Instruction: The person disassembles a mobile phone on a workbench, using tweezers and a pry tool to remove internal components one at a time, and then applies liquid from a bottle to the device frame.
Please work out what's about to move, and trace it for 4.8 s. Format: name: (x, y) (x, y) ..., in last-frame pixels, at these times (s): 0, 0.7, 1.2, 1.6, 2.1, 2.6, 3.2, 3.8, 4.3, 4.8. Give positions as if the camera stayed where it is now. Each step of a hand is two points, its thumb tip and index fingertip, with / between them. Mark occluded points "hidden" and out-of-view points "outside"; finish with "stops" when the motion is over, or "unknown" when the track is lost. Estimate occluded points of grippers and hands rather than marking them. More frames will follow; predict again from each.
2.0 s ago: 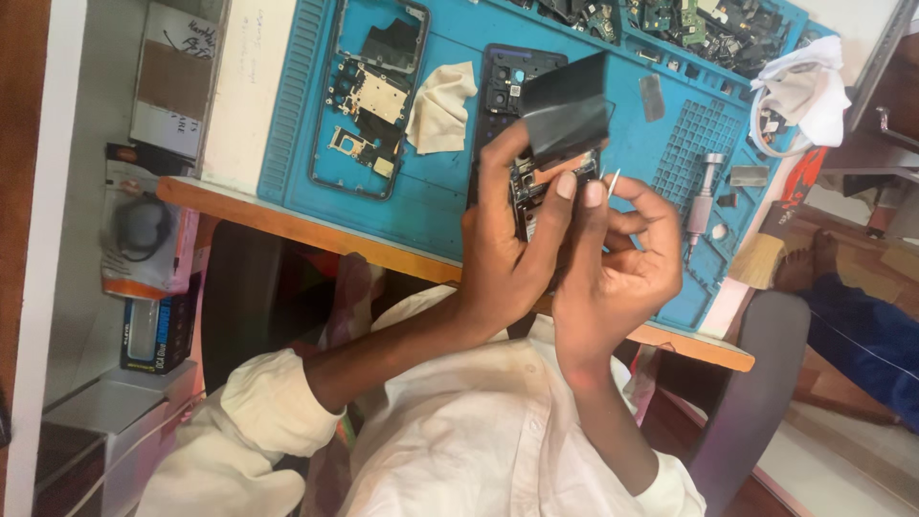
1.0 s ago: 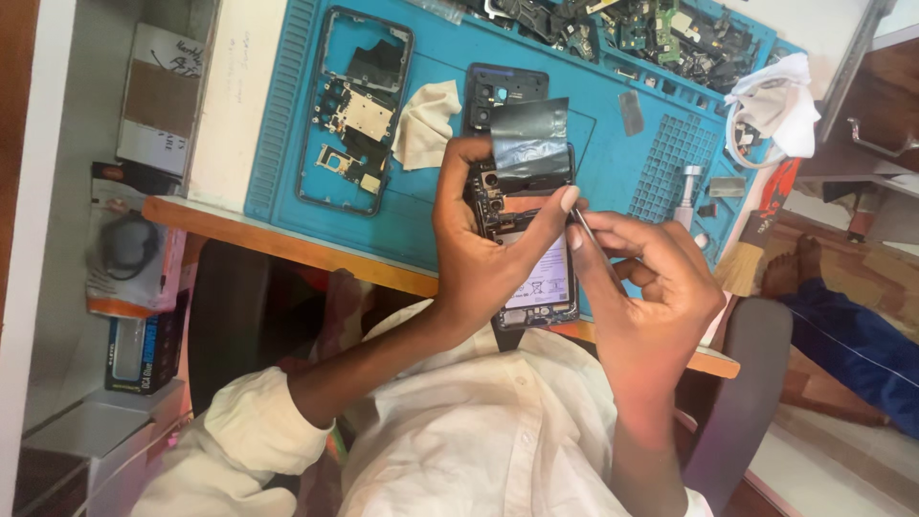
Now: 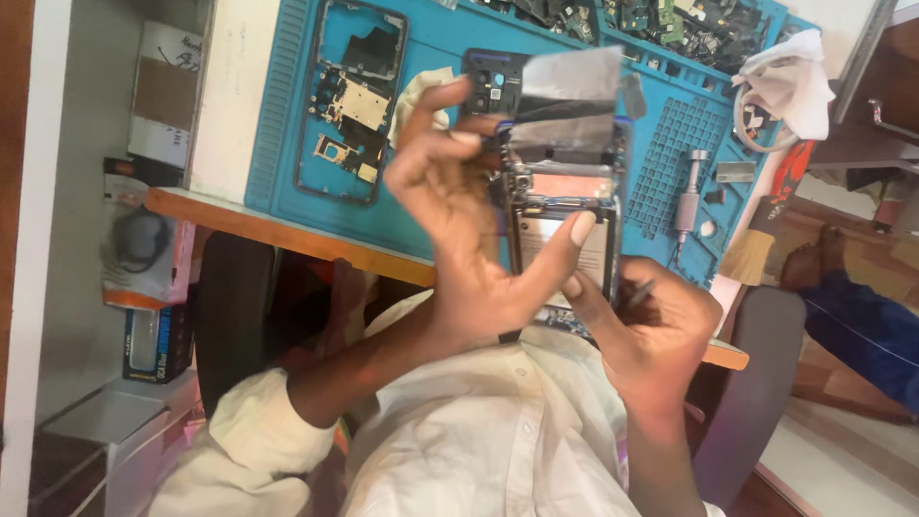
opened blue smartphone with black foil flap: (563, 223) (590, 243) (583, 247) (578, 247) (587, 244) (576, 254) (564, 243) (575, 239) (584, 230) (596, 226)
metal tweezers: (636, 296) (650, 334) (651, 330) (648, 329) (663, 322) (645, 321) (637, 315) (652, 308) (654, 300) (674, 289)
left hand: (575, 219)/(483, 164) (600, 241)/(631, 241) (597, 247)/(626, 217) (600, 244)/(616, 218) (602, 227)/(643, 187) (569, 221)/(585, 209) (573, 222)/(571, 194) (594, 226)/(600, 198) (620, 238)/(631, 192) (581, 251)/(585, 226)
right hand: (571, 278)/(587, 285) (591, 299)/(622, 280) (590, 298)/(618, 272) (584, 298)/(612, 272) (593, 294)/(614, 270) (578, 304)/(596, 276) (573, 293)/(591, 277) (589, 289)/(596, 273) (594, 280)/(599, 268) (615, 286)/(612, 263)

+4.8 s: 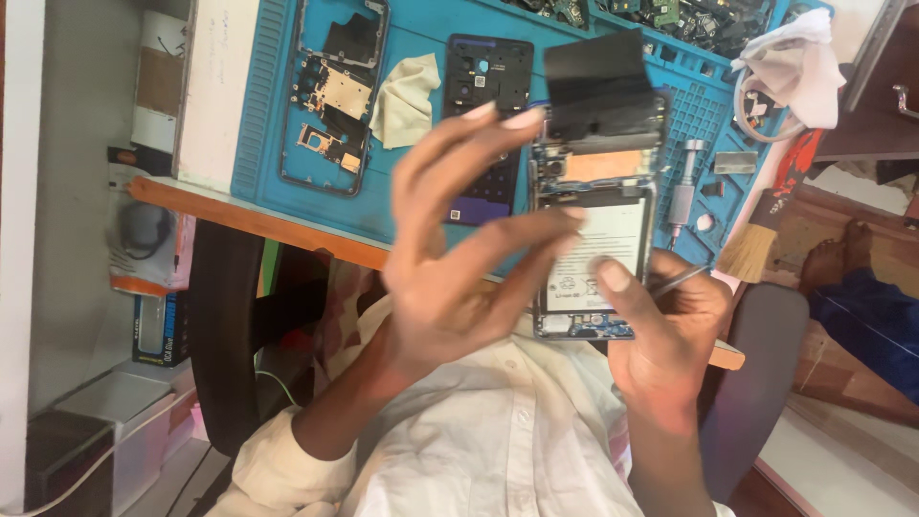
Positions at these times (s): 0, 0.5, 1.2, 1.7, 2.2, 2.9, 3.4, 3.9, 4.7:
opened blue smartphone with black foil flap: (595, 215) (612, 213) (604, 219) (590, 227) (588, 229) (587, 226) (601, 230) (589, 224) (547, 229)
metal tweezers: (675, 283) (678, 287) (646, 327) (647, 338) (649, 333) (649, 329) (678, 311) (668, 306) (622, 293)
left hand: (567, 241)/(565, 213) (527, 207)/(532, 181) (534, 217)/(535, 175) (519, 198)/(518, 167) (498, 197)/(521, 160) (490, 202)/(515, 167) (506, 226)/(540, 192) (495, 211)/(517, 187) (501, 165)/(571, 148)
right hand: (613, 279)/(611, 255) (610, 275)/(613, 257) (584, 284)/(598, 272) (581, 290)/(593, 292) (584, 287)/(600, 278) (586, 292)/(601, 271) (611, 296)/(615, 268) (599, 290)/(604, 269) (567, 279)/(571, 265)

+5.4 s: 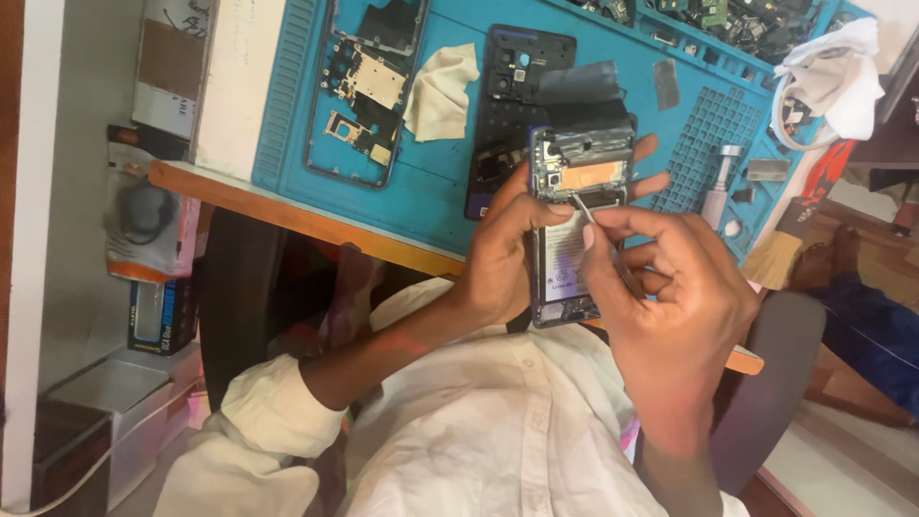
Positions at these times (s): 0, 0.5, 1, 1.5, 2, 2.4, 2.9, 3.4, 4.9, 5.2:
metal tweezers: (606, 241) (603, 247) (612, 245) (621, 258) (591, 236) (586, 231) (581, 233) (577, 229) (582, 230) (585, 235)
left hand: (561, 208)/(611, 124) (556, 206)/(607, 128) (549, 194)/(603, 126) (553, 189)/(604, 124) (551, 189)/(607, 127) (506, 148)/(608, 139) (504, 145)/(608, 139) (508, 147)/(606, 148) (509, 157)/(603, 138) (506, 156)/(564, 124)
right hand: (591, 233)/(608, 215) (591, 242)/(605, 216) (595, 236)/(625, 214) (598, 238)/(620, 228) (580, 234)/(598, 216) (577, 227)/(596, 212) (577, 231)/(591, 216) (575, 230)/(591, 212) (574, 223)/(590, 208) (582, 232)/(595, 216)

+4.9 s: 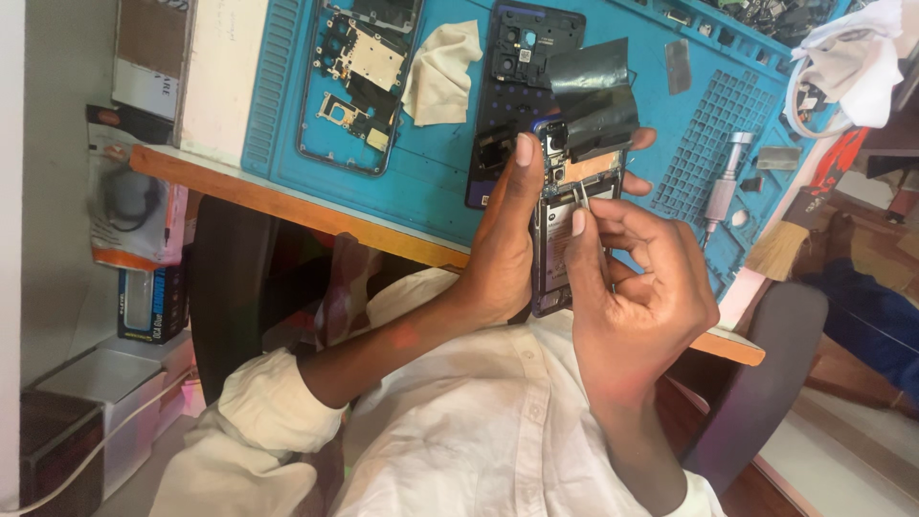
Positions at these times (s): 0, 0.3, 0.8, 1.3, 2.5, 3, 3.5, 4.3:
left hand: (516, 143)/(615, 123) (511, 142)/(573, 107) (552, 176)/(587, 207) (612, 215)/(581, 121) (608, 218)/(577, 136) (569, 237)/(584, 107) (559, 220)/(577, 117) (560, 203)/(569, 101)
right hand: (582, 213)/(599, 197) (590, 223)/(605, 206) (585, 234)/(606, 216) (585, 246)/(614, 223) (584, 241)/(611, 232) (598, 218)/(617, 197) (595, 224)/(617, 204) (587, 223)/(606, 202)

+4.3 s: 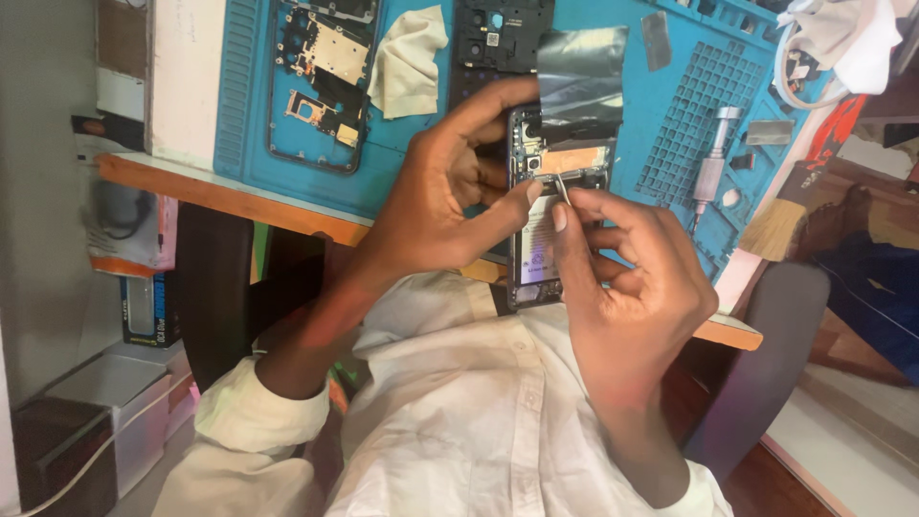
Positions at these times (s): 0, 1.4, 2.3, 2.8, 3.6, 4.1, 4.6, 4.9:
metal tweezers: (570, 210) hidden (655, 225) (587, 238) (572, 203) stops
right hand: (563, 213)/(581, 189) (551, 203)/(570, 168) (637, 203)/(654, 171) (569, 229)/(586, 209) (560, 217)/(576, 200) (561, 210)/(584, 199) (563, 208)/(587, 196) (563, 208)/(582, 191)

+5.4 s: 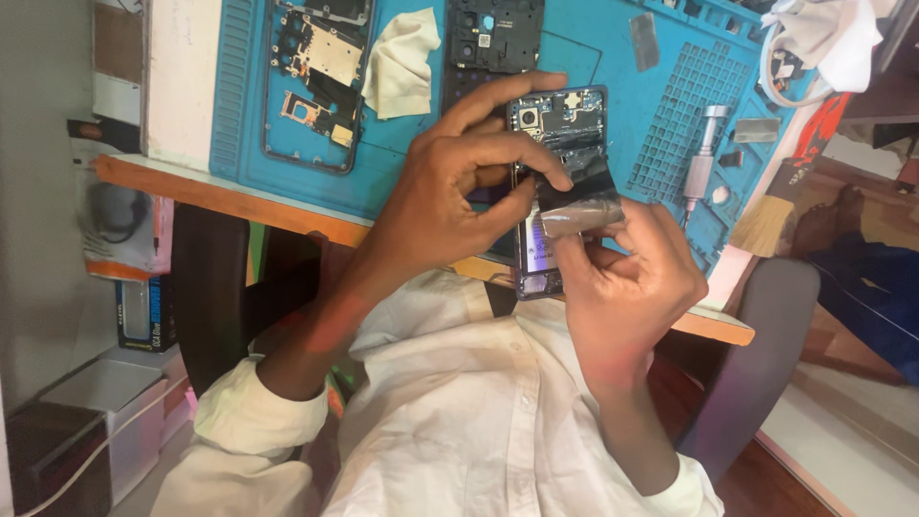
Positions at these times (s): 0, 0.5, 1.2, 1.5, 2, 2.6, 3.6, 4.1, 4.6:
opened blue smartphone with black foil flap: (557, 192) (557, 196) (564, 201) (561, 202) (561, 202) (559, 206) (562, 215) (562, 208) (568, 207)
metal tweezers: hidden hidden (658, 204) (656, 229) (598, 231) (604, 235) (616, 214) (644, 220) (649, 189)
left hand: (523, 189)/(557, 185) (519, 184)/(555, 183) (541, 195)/(544, 171) (539, 196)/(545, 137) (537, 198)/(545, 134) (538, 198)/(552, 132) (542, 184)/(550, 120) (539, 183)/(551, 121) (523, 196)/(562, 196)
right hand: (562, 221)/(592, 195) (567, 226)/(590, 204) (639, 219)/(668, 204) (591, 209)/(625, 193) (564, 205)/(586, 178) (567, 200)/(589, 179) (573, 188)/(592, 182) (586, 193)/(616, 180) (636, 166)/(654, 143)

